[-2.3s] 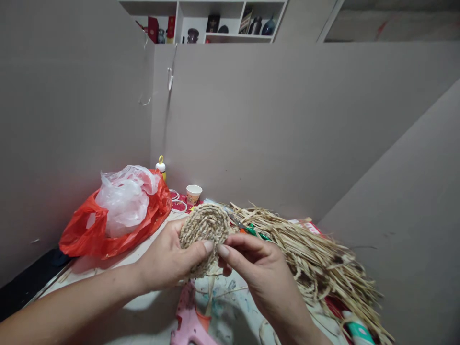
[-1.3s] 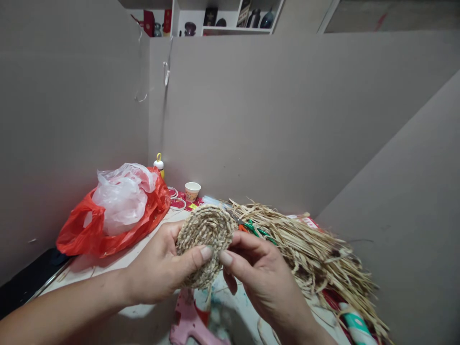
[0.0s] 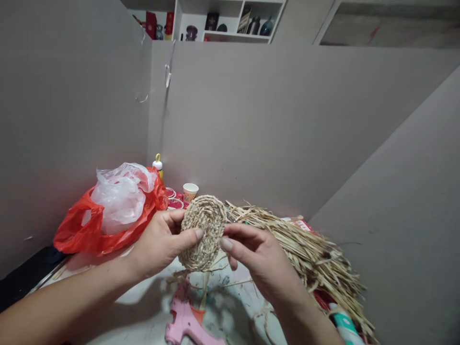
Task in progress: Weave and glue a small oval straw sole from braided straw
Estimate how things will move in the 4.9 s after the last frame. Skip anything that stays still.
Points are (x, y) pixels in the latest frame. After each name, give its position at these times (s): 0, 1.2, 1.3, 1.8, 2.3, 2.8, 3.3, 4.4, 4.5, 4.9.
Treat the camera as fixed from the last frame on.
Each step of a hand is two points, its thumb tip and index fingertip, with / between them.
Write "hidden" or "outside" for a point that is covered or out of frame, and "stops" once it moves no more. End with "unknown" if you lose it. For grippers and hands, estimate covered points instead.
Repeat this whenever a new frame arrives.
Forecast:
oval straw sole with loose braid tail: (202, 232) (205, 241) (205, 238) (214, 237) (215, 241) (214, 244) (217, 242) stops
left hand: (208, 234)/(212, 225) (211, 242)/(212, 243) (211, 238)/(211, 239) (209, 236)/(213, 229) (210, 243)/(205, 247) (212, 245)/(205, 249) (211, 243)/(208, 245) (209, 243)/(205, 252) (209, 241)/(204, 252) (208, 239)/(205, 243)
right hand: (217, 243)/(217, 237) (210, 246)/(214, 255) (212, 245)/(215, 250) (213, 242)/(210, 238) (214, 243)/(215, 254) (212, 244)/(213, 254) (217, 247)/(216, 253) stops

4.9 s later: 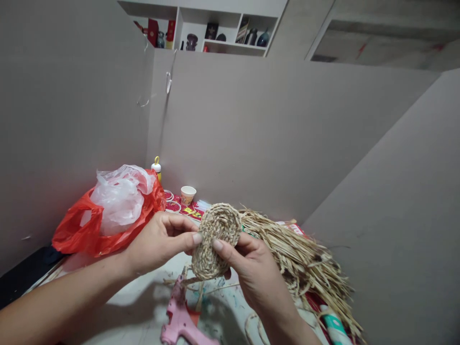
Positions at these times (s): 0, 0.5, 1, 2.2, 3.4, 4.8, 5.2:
oval straw sole with loose braid tail: (216, 241) (203, 251) (203, 259) (201, 267) (204, 254) (204, 266) (203, 255)
left hand: (206, 239)/(203, 243) (203, 243)/(196, 246) (204, 251)/(205, 255) (208, 246)/(211, 243) (204, 247)/(196, 241) (203, 252)/(195, 249) (201, 237)/(194, 237)
right hand: (214, 242)/(214, 253) (207, 251)/(200, 244) (208, 250)/(199, 249) (211, 250)/(205, 252) (208, 247)/(198, 237) (209, 255)/(199, 245) (215, 243)/(213, 256)

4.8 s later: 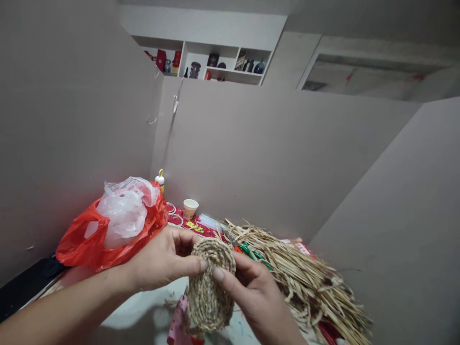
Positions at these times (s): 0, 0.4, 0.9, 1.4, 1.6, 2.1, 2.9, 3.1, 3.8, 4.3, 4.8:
oval straw sole with loose braid tail: (211, 284) (210, 272) (214, 264) (215, 265) (215, 267) (211, 265) (219, 265) (222, 282) (233, 280) (218, 282) (204, 290)
left hand: (210, 268)/(201, 264) (208, 252)/(201, 252) (213, 259)/(202, 261) (216, 261)/(205, 264) (213, 254)/(209, 255) (208, 243)/(202, 255) (217, 252)/(215, 268) (223, 263)/(220, 286) (228, 280)/(225, 298) (219, 264)/(222, 263) (216, 253)/(213, 260)
right hand: (216, 271)/(205, 260) (222, 259)/(220, 274) (223, 256)/(228, 272) (221, 255)/(226, 275) (222, 259)/(228, 276) (224, 261)/(230, 286) (241, 277)/(214, 247) (233, 285)/(202, 248) (249, 272)/(216, 247) (236, 254)/(221, 252) (231, 255)/(227, 262)

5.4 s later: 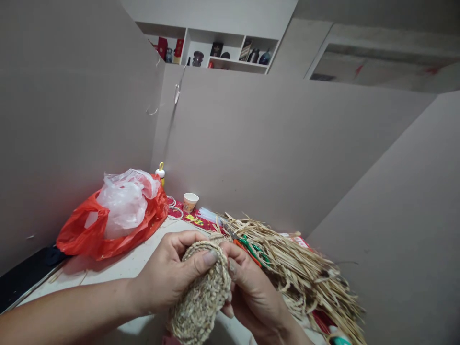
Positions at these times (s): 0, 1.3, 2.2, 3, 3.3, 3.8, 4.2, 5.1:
oval straw sole with loose braid tail: (201, 290) (191, 292) (191, 301) (219, 258) (214, 244) (210, 229) (203, 219) (187, 218)
left hand: (219, 256)/(217, 262) (204, 225)/(216, 218) (211, 231)/(229, 237) (219, 241)/(213, 246) (211, 236)/(203, 241) (202, 222)/(205, 230) (197, 215)/(198, 219) (203, 223)/(202, 229)
right hand: (224, 259)/(220, 270) (191, 279)/(191, 289) (184, 287)/(195, 308) (225, 233)/(220, 240) (232, 226)/(217, 227) (221, 233)/(210, 231) (222, 230)/(208, 234) (214, 235)/(199, 246)

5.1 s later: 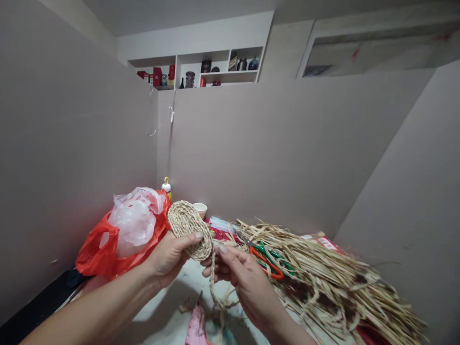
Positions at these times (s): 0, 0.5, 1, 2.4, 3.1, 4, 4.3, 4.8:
oval straw sole with loose braid tail: (190, 230) (185, 224) hidden (193, 240) (188, 234) (192, 248) stops
small woven straw slipper with strap: (230, 255) (230, 255) (230, 255) (230, 255) (230, 254) (217, 255) (218, 255) (223, 254)
left hand: (205, 234)/(206, 240) (201, 226)/(198, 226) unknown
right hand: (216, 245)/(205, 258) (203, 258)/(197, 273) (217, 255)/(223, 275) (224, 313)/(229, 340) (239, 260)/(242, 254) (236, 274)/(235, 273) (236, 276)/(237, 279) (240, 277)/(241, 276)

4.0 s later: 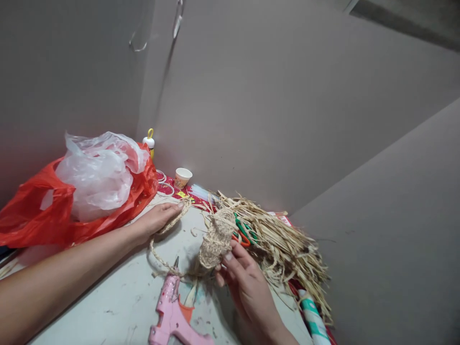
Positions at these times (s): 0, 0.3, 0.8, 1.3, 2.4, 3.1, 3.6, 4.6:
oval straw sole with loose braid tail: (173, 217) (172, 212) (171, 212) (173, 211) (220, 247) (237, 237) (227, 220) (228, 228)
left hand: (181, 205)/(180, 211) (177, 208)/(177, 210) (173, 206)/(172, 203) (172, 205)/(176, 202) (214, 232)/(225, 234) (230, 274)/(223, 265) (223, 257)/(218, 251) (231, 274)/(232, 258)
right hand: (223, 250)/(219, 247) (223, 253)/(221, 252) (226, 252)/(225, 250) (224, 253)/(225, 247) (212, 278)/(204, 296) (229, 267)/(221, 281) (221, 283)/(223, 293) (236, 266)/(233, 272)

